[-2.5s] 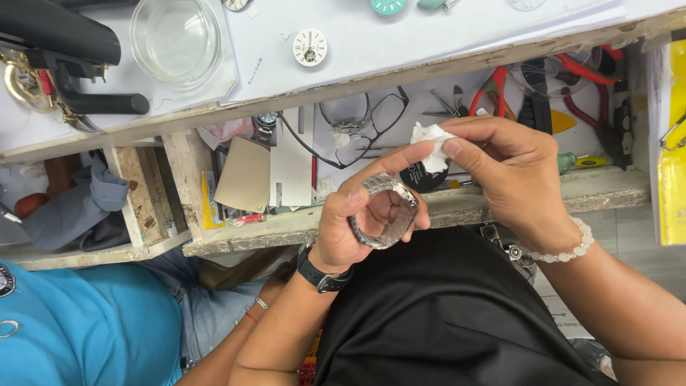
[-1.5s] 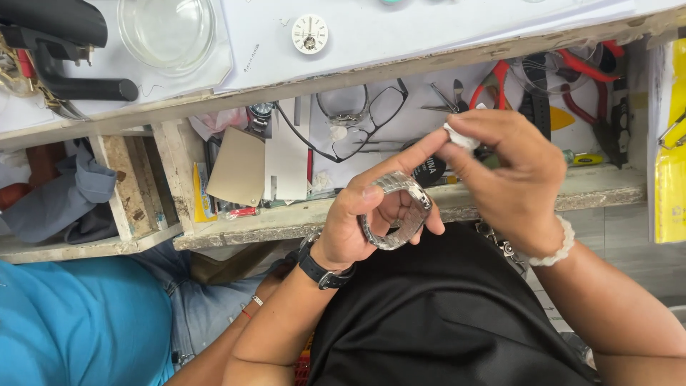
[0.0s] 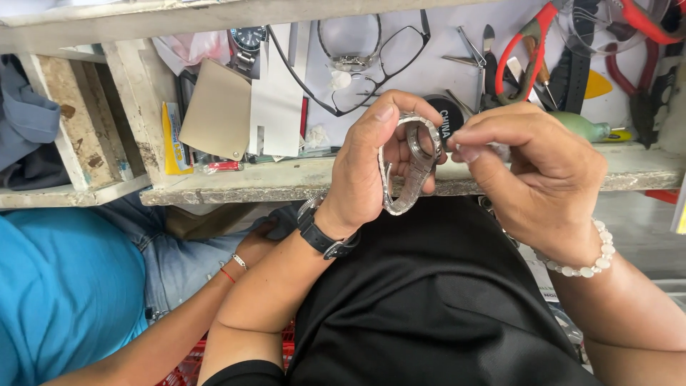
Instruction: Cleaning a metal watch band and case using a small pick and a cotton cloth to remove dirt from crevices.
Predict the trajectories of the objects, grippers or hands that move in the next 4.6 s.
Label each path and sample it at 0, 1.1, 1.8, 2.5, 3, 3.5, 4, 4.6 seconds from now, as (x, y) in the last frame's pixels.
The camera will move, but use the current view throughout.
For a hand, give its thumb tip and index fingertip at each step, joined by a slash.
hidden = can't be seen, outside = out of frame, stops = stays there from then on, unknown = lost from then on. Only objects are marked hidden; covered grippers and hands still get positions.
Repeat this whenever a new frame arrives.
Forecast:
silver metal watch case with band: (408, 163) (408, 161) (420, 158) (421, 157) (425, 158) (421, 159) (418, 155) (443, 163)
small white cloth: (459, 149) (480, 143) (462, 144) (471, 145) (516, 140) (502, 146) (477, 157) (465, 172)
left hand: (389, 108)/(435, 122) (391, 107)/(438, 119) (400, 101)/(446, 116) (406, 98)/(448, 116) (414, 98)/(455, 122) (406, 98)/(451, 116) (399, 116)/(432, 109) (440, 178)/(440, 129)
right hand: (469, 136)/(462, 139) (469, 145)/(473, 133) (467, 134)/(473, 139) (461, 136)/(477, 138) (539, 132)/(536, 145) (504, 140)/(511, 114) (479, 141)/(487, 141) (464, 162)/(474, 138)

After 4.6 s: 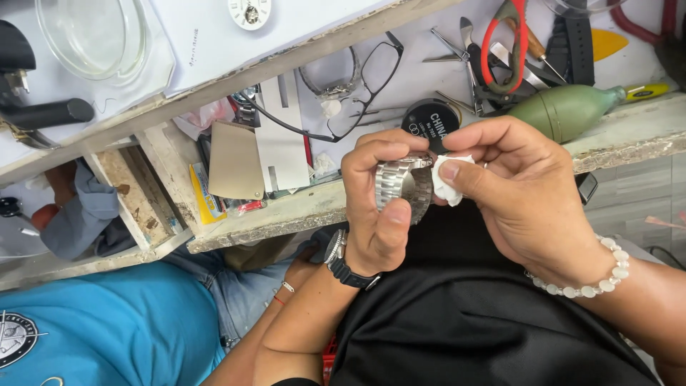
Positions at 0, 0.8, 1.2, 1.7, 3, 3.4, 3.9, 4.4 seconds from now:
silver metal watch case with band: (404, 184) (419, 194) (418, 192) (424, 190) (384, 184) (394, 182) (394, 187) (396, 189)
small white cloth: (448, 179) (455, 177) (458, 176) (463, 168) (459, 161) (467, 167) (449, 173) (453, 177)
left hand: (400, 201)/(399, 151) (436, 220)/(419, 168) (430, 215)/(421, 163) (437, 214)/(428, 162) (349, 146)/(393, 138) (361, 158)/(390, 138) (377, 187)/(396, 148) (386, 195)/(399, 151)
right hand: (445, 170)/(450, 144) (452, 165)/(459, 136) (448, 166)/(462, 127) (456, 157)/(468, 125) (463, 156)/(480, 156) (450, 168)/(485, 143) (445, 169)/(469, 150) (447, 170)/(465, 165)

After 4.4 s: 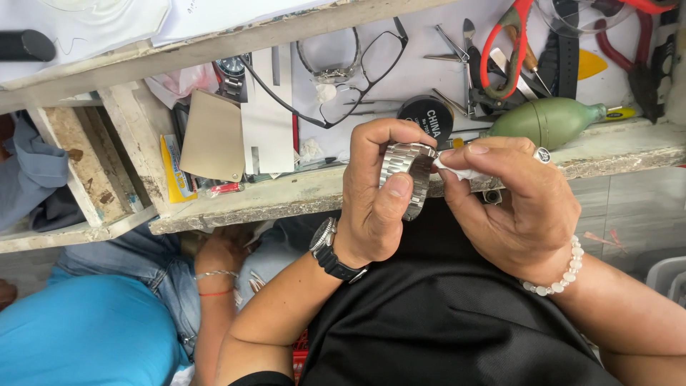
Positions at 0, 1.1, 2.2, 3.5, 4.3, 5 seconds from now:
silver metal watch case with band: (408, 174) (418, 175) (362, 174) (395, 174) (416, 180) (423, 183)
small white cloth: (459, 169) (463, 169) (506, 152) (423, 157) (463, 179) (461, 181)
left hand: (401, 178)/(412, 136) (417, 184)/(419, 140) (334, 123)/(382, 127) (363, 125)/(405, 125) (418, 203)/(404, 159) (430, 207)/(411, 161)
right hand: (451, 163)/(476, 157) (444, 164)/(488, 164) (478, 152)/(488, 143) (435, 146)/(444, 146) (439, 177)/(496, 148) (439, 171)/(495, 155)

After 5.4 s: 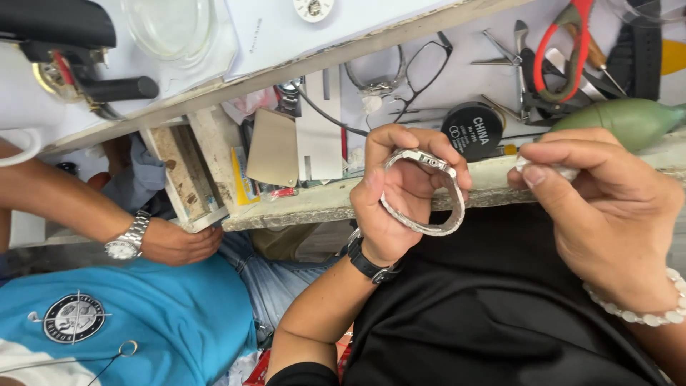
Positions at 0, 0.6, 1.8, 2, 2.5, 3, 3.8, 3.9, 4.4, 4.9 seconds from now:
silver metal watch case with band: (423, 191) (411, 187) (415, 162) (408, 167) (409, 167) (409, 166) (419, 155) (412, 159) (404, 172) (403, 174)
small white cloth: (547, 168) (531, 181) (520, 131) (520, 131) (520, 131) (520, 131) hidden hidden hidden hidden
yellow-handled pick: hidden hidden outside outside outside outside outside (601, 150) (451, 196) (446, 195)
left hand: (381, 168)/(413, 148) (376, 152)/(412, 141) (377, 133)/(423, 114) (377, 125)/(419, 129) (386, 125)/(424, 132) (386, 124)/(423, 132) (397, 103)/(438, 117) (388, 108)/(430, 119) (382, 119)/(425, 139) (381, 122)/(427, 143)
right hand: (526, 166)/(530, 153) (510, 181)/(516, 170) outside outside outside outside outside (592, 154)/(611, 129) (449, 195)/(452, 190) (441, 193)/(446, 189)

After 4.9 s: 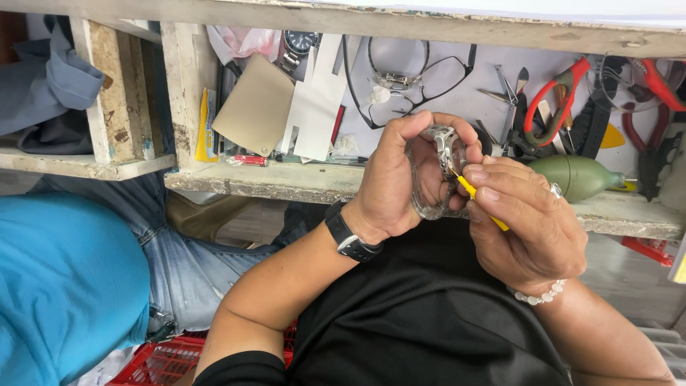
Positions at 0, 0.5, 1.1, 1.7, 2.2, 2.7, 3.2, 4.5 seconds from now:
silver metal watch case with band: (435, 172) (436, 172) (437, 172) (437, 172) (438, 172) (439, 172) (441, 172) (447, 158)
yellow-handled pick: (481, 202) (480, 200) (483, 201) (484, 204) (482, 203) (485, 203) (489, 203) outside
left hand: (429, 114)/(472, 147) (430, 113)/(472, 146) (433, 113)/(475, 147) (433, 115)/(475, 149) (433, 113)/(474, 147) (435, 115)/(476, 148) (439, 114)/(478, 150) (435, 104)/(469, 126)
right hand: (475, 198)/(485, 196) (475, 199)/(482, 197) (477, 199)/(486, 196) (478, 203)/(489, 197) (475, 203)/(486, 197) (476, 201)/(488, 196) (483, 201)/(487, 195) outside

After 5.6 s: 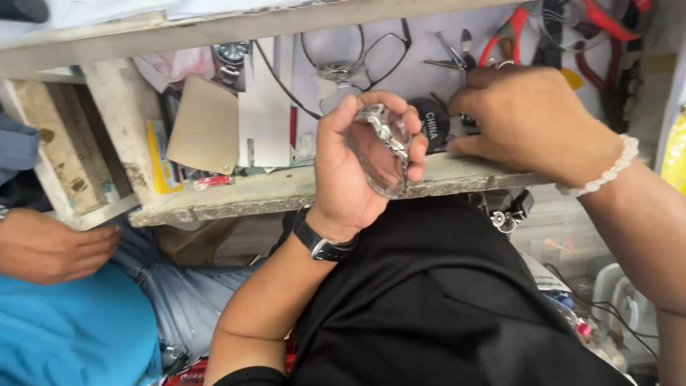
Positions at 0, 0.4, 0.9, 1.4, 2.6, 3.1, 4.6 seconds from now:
silver metal watch case with band: (381, 150) (386, 155) (392, 153) (399, 154) (400, 150) (404, 150) (411, 151)
small white cloth: hidden (466, 123) (432, 136) (449, 131) (443, 143) (428, 144) (454, 140)
left hand: (355, 99)/(400, 112) (363, 106)/(407, 124) (369, 102)/(414, 118) (378, 107)/(421, 118) (381, 106)/(415, 111) (382, 110)/(416, 112) (389, 97)/(435, 112)
right hand: (455, 149)/(461, 113) (470, 113)/(477, 110) (433, 148)/(442, 138) (458, 120)/(466, 119) (447, 138)/(451, 137) (436, 139)/(439, 140) (457, 139)/(461, 137)

